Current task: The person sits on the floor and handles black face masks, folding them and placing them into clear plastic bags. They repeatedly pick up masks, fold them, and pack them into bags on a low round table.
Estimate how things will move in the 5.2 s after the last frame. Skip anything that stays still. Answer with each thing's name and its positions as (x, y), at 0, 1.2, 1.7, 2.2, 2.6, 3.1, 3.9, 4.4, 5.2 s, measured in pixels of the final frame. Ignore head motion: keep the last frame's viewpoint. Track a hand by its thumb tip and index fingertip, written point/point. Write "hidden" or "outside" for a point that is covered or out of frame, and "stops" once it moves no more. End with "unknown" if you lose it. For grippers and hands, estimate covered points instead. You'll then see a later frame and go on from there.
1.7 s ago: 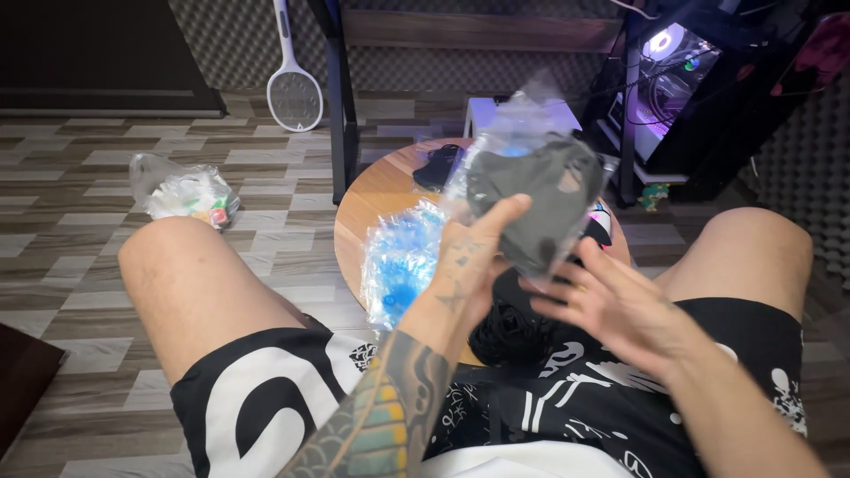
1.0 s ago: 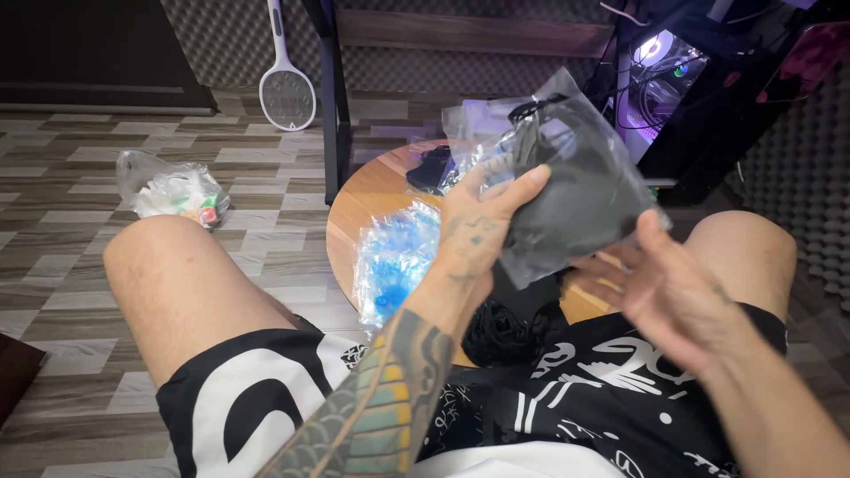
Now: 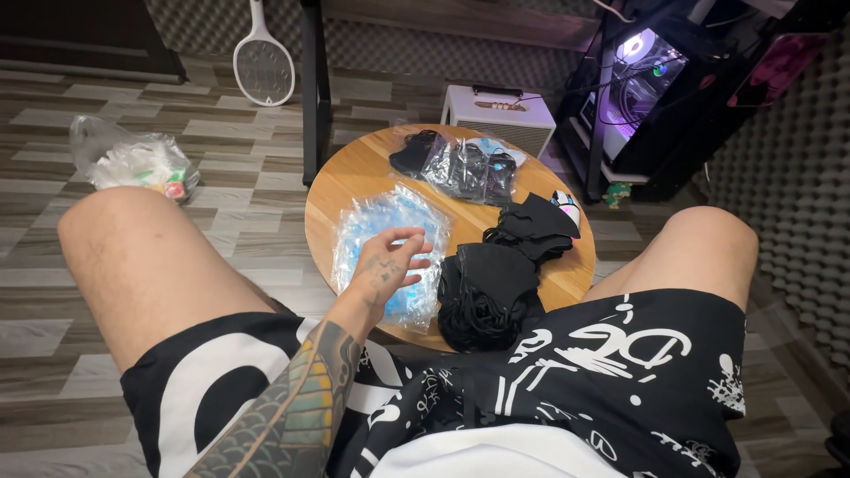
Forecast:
black face mask: (497, 274) (497, 274) (497, 274) (493, 271) (507, 254) (439, 242) (415, 239) (412, 240) (421, 241)
black face mask: hidden hidden hidden hidden hidden (500, 270) (500, 270) (499, 265) (453, 249)
left hand: (421, 237)/(422, 234) (414, 251)/(417, 249) (414, 259)/(422, 259) (421, 261)/(428, 259) (436, 249)/(434, 248) (443, 240)/(432, 251) (403, 232)/(397, 240) (401, 229)/(392, 232) (438, 228)/(433, 240)

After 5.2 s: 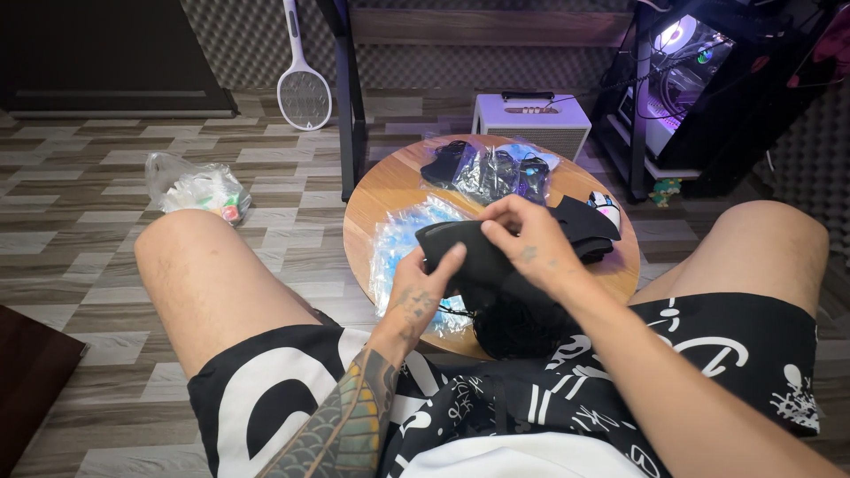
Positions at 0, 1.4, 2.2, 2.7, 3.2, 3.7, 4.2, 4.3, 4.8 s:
black face mask: (445, 252) (442, 253) (441, 252) (444, 251) (462, 261) (465, 261) (479, 257) stops
black face mask: hidden (523, 278) (539, 267) (526, 261) (473, 264) hidden hidden hidden hidden
left hand: (462, 238)/(459, 250) (436, 242)/(430, 248) (434, 243)/(429, 247) (440, 245)/(440, 248) (475, 248)/(480, 265) (445, 234)/(464, 254) (428, 227)/(447, 219) (430, 229)/(447, 220) (478, 251)/(480, 257)
right hand: (484, 228)/(482, 217) (543, 285)/(549, 270) (556, 274)/(564, 259) (543, 228)/(538, 222) (484, 243)/(488, 238) (488, 228)/(483, 219) (504, 224)/(497, 222) (503, 224)/(497, 224) (489, 221)/(485, 222)

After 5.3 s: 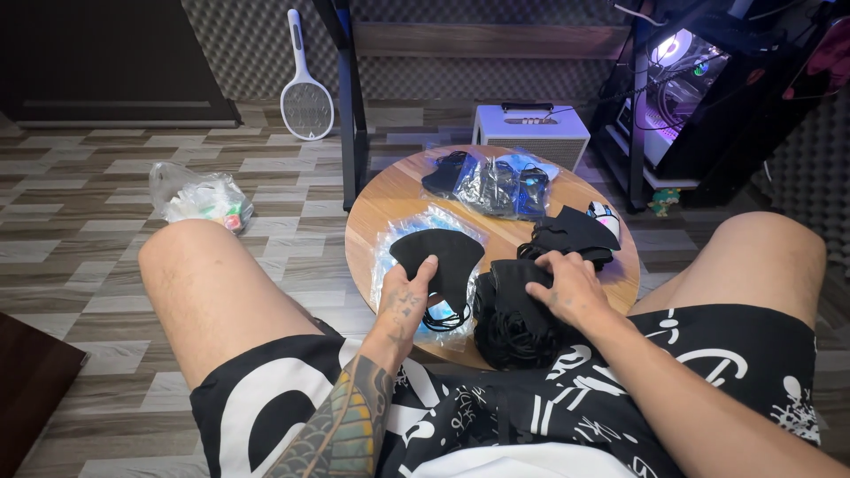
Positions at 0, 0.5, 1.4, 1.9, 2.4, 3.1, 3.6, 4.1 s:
black face mask: (441, 259) (443, 262) (464, 270) (474, 274) (470, 267) (445, 259) stops
black face mask: (521, 285) (526, 284) (478, 273) hidden hidden hidden hidden hidden
black face mask: hidden hidden hidden hidden hidden (521, 287) (522, 286) (542, 270)
left hand: (438, 251)/(432, 260) (439, 255)/(434, 258) (474, 262)/(478, 272) (458, 228)/(477, 261) (479, 263)/(479, 271) (443, 260)/(438, 264) stops
right hand: (533, 290)/(541, 266) (548, 273)/(551, 261) (483, 244)/(487, 239) (482, 246)/(485, 240) (497, 237)/(491, 235) (534, 291)/(543, 270) (543, 285)/(555, 271) (563, 251)/(567, 243)

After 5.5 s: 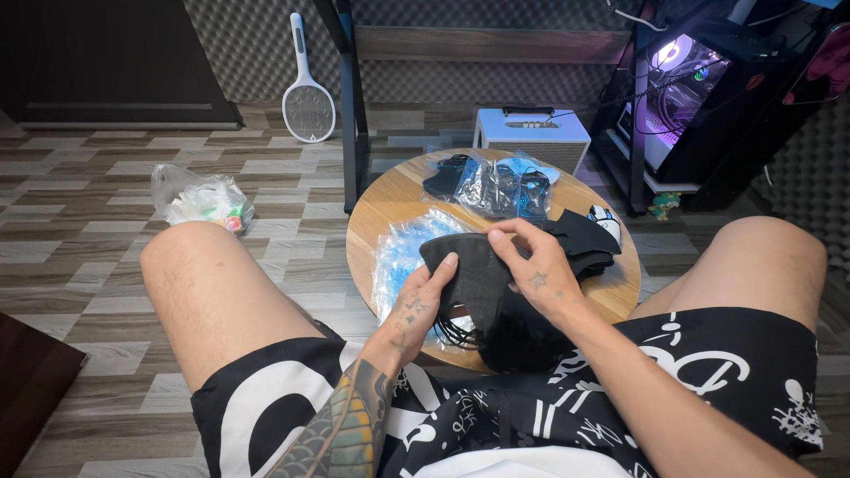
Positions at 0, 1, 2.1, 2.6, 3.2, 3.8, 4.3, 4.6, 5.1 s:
black face mask: (470, 268) (475, 270) (445, 262) (446, 262) (451, 264) (473, 272) (471, 270) (467, 267) (445, 263)
black face mask: hidden hidden (523, 290) (530, 283) (480, 273) hidden hidden hidden hidden
left hand: (463, 249)/(473, 265) (429, 227)/(448, 226) (443, 258)/(435, 261) (445, 258)/(438, 261) (467, 261)/(465, 271) (446, 233)/(469, 263) (466, 256)/(473, 272) (470, 262)/(465, 267) (447, 259)/(439, 262)
right hand: (490, 234)/(486, 232) (498, 238)/(492, 243) (539, 294)/(548, 274) (554, 270)/(558, 263) (493, 246)/(495, 237) (483, 250)/(488, 245) (491, 237)/(486, 239) (502, 234)/(493, 241) (536, 289)/(545, 275)

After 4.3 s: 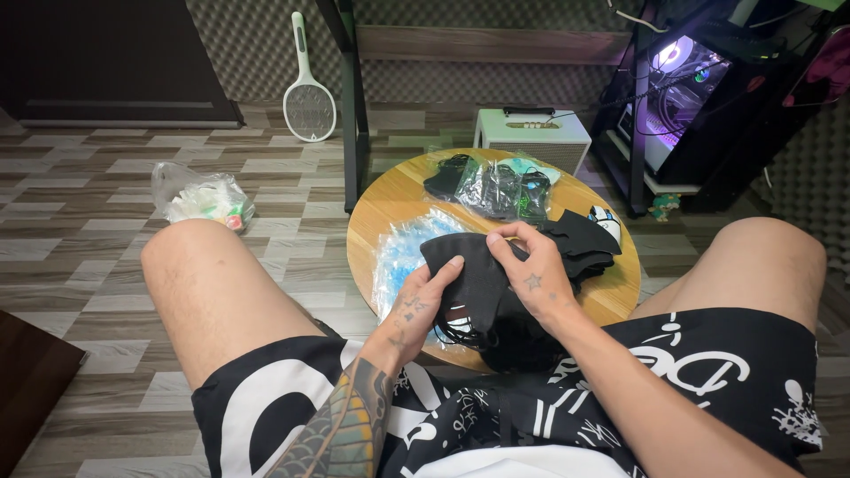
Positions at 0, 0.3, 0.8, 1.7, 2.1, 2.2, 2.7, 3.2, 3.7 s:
black face mask: (471, 268) (467, 265) (446, 261) (439, 258) (457, 268) (460, 270) (472, 271) stops
black face mask: hidden hidden (517, 285) (535, 257) (483, 275) (478, 275) (476, 273) hidden hidden
left hand: (467, 254)/(474, 270) (470, 260)/(465, 265) (447, 257)/(439, 260) (437, 254)/(429, 260) (474, 268)/(470, 274) (481, 270)/(476, 274) (458, 233)/(471, 257) (441, 228)/(456, 230) (429, 233)/(446, 227)
right hand: (492, 235)/(486, 238) (502, 232)/(493, 239) (536, 288)/(546, 274) (556, 240)/(555, 234) (492, 251)/(495, 244) (489, 252)/(494, 245) (487, 252)/(491, 241) (501, 236)/(493, 234) (500, 243)/(487, 245)

